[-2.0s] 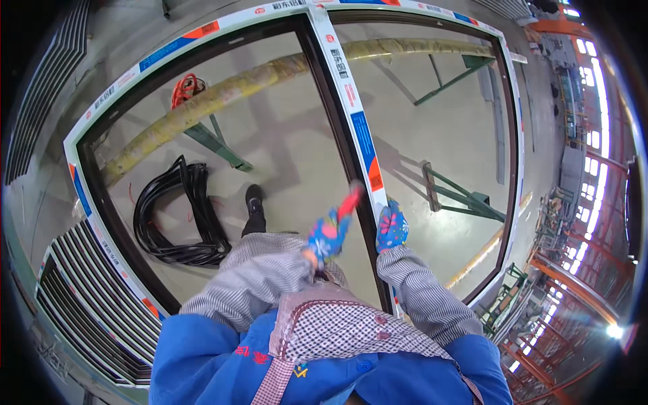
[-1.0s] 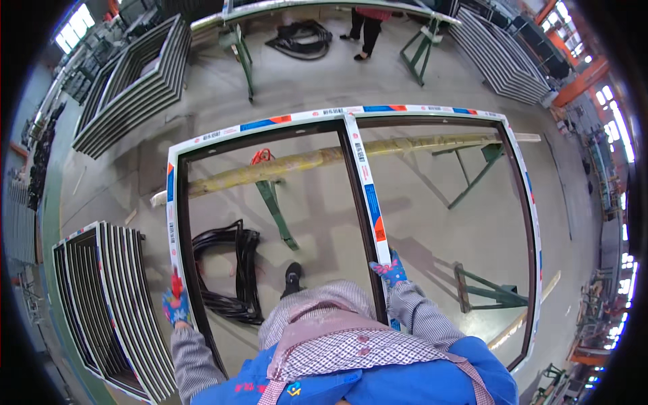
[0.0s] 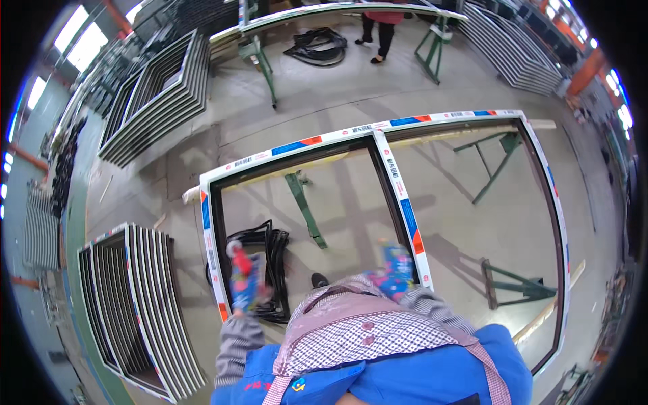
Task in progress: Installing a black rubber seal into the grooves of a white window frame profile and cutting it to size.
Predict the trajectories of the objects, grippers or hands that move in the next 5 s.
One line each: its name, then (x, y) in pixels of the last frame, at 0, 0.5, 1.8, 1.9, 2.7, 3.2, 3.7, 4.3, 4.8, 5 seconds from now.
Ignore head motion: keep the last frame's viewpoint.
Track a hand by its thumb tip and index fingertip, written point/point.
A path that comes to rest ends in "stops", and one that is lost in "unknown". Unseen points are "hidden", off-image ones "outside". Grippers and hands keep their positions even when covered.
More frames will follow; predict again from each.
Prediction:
white window frame with black seal: (417, 248) (411, 231) (410, 228) (413, 238) (423, 248) (417, 237) (417, 227) (423, 229) (427, 237) (420, 232)
red seal roller tool: (242, 263) (418, 213) (381, 197) (363, 197) (350, 147) (260, 195) (267, 184) (230, 200) (346, 160) (349, 186)
left hand: (259, 266)/(256, 259) (358, 147)/(355, 128) (309, 159)/(312, 142) (286, 169)/(286, 150) (212, 227)/(206, 231) (217, 230)/(200, 219) (220, 228)/(203, 213) (220, 232)/(204, 219) (224, 232)/(211, 225) (221, 189)/(212, 170)
right hand: (373, 267)/(386, 240) (400, 231)/(405, 226) (381, 212)/(379, 211) (360, 212)/(359, 211) (345, 157)/(338, 159) (267, 203)/(261, 210) (272, 190)/(267, 197) (229, 205)/(234, 211) (353, 163)/(344, 170) (360, 184)/(355, 194)

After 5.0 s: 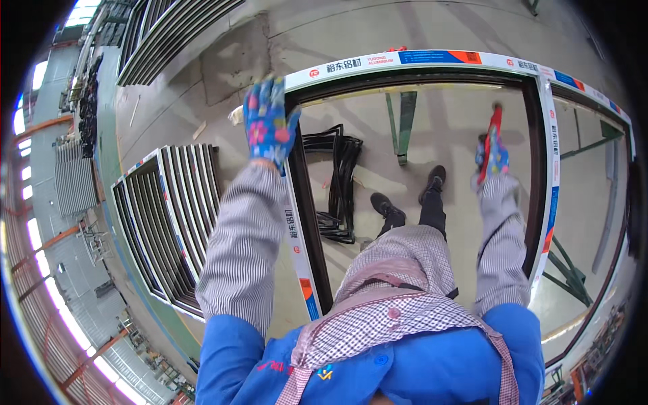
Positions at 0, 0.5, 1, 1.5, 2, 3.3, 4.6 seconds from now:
white window frame with black seal: (550, 228) (550, 228) (555, 217) (553, 221) (560, 237) (412, 282) (425, 281)
red seal roller tool: (492, 137) (384, 180) (302, 118) (334, 278) (331, 266) (379, 344) (379, 344)
left hand: (294, 109)/(277, 81) (293, 104)/(280, 76) (295, 209)/(266, 196) (294, 206)/(267, 190) (319, 307)/(294, 298) (314, 355)/(307, 351) (336, 323)/(310, 323)
right hand: (493, 128)/(481, 138) (386, 189)/(382, 197) (296, 139)/(302, 149) (337, 283)/(346, 281) (331, 276)/(336, 281) (353, 301)/(351, 298) (332, 302)/(334, 298)

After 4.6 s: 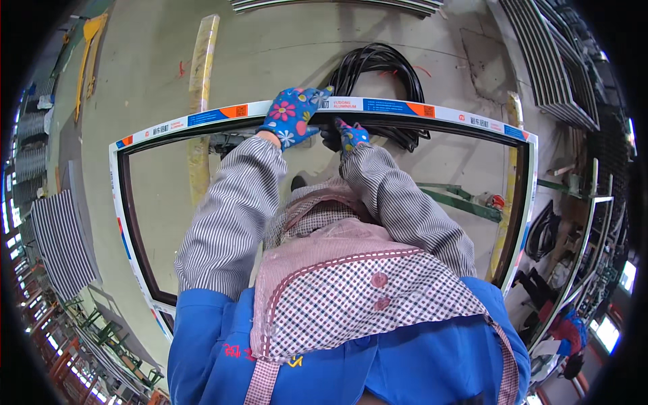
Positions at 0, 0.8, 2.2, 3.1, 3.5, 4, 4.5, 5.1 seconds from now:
white window frame with black seal: (324, 218) (322, 218) (381, 207) (382, 208) (388, 206) (391, 204) (380, 205) (322, 215)
left hand: (319, 122)/(327, 89) (321, 113)/(333, 87) (364, 126)/(371, 94) (404, 122)/(412, 100) (402, 116)/(407, 102) (367, 126)/(377, 95) (394, 122)/(404, 99) (290, 123)/(292, 96)
right hand: (335, 116)/(333, 118) (354, 136)/(360, 112) (461, 123)/(460, 118) (432, 129)/(437, 103) (419, 120)/(419, 107) (505, 139)/(510, 131) (431, 128)/(432, 109) (405, 126)/(406, 98)

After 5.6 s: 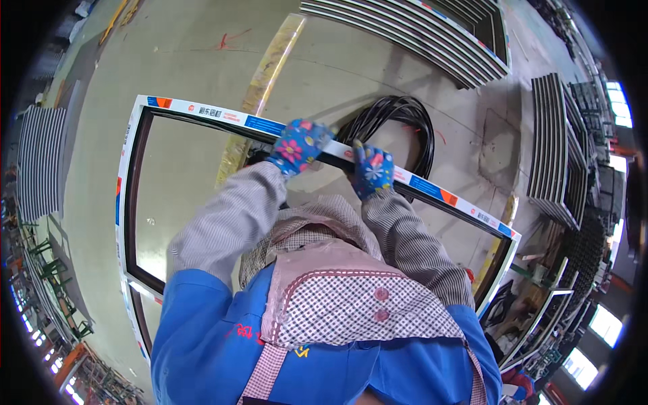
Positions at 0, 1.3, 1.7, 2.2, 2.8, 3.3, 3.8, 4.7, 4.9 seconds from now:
white window frame with black seal: (299, 243) (228, 230) (212, 227) (202, 221) (191, 217) (179, 219) (178, 214) (239, 225) (256, 229)
left hand: (319, 146)/(333, 131) (246, 125)/(256, 112) (230, 120)/(236, 109) (213, 113)/(220, 103) (189, 113)/(196, 98) (137, 139)/(127, 131) (168, 109)/(172, 92) (162, 114)/(163, 89) (161, 115)/(161, 91)
right hand: (345, 166)/(353, 142) (267, 138)/(271, 119) (248, 133)/(253, 116) (233, 125)/(238, 102) (212, 120)/(215, 98) (172, 105)/(172, 89) (179, 116)/(182, 100) (269, 131)/(272, 121) (345, 164)/(348, 140)

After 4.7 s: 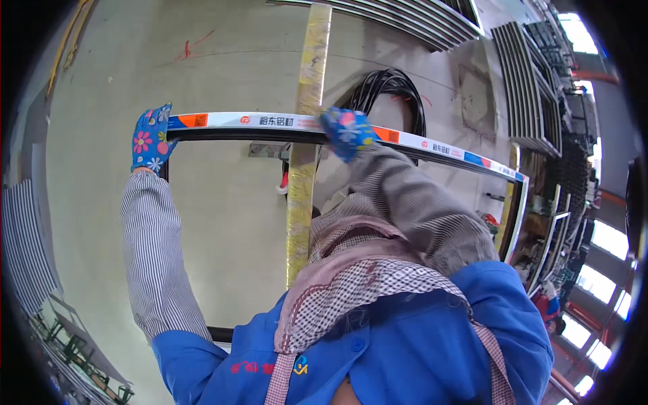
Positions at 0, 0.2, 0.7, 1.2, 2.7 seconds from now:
white window frame with black seal: (324, 238) (341, 236) (395, 224) (403, 236) (455, 311)
left hand: (171, 136)/(168, 104) (169, 138)/(164, 107) (318, 137)/(323, 120) (407, 148)/(420, 131) (452, 150)/(469, 141)
right hand: (329, 131)/(329, 120) (403, 151)/(404, 129) (468, 164)/(470, 150) (461, 169)/(469, 151) (433, 300)/(446, 308)

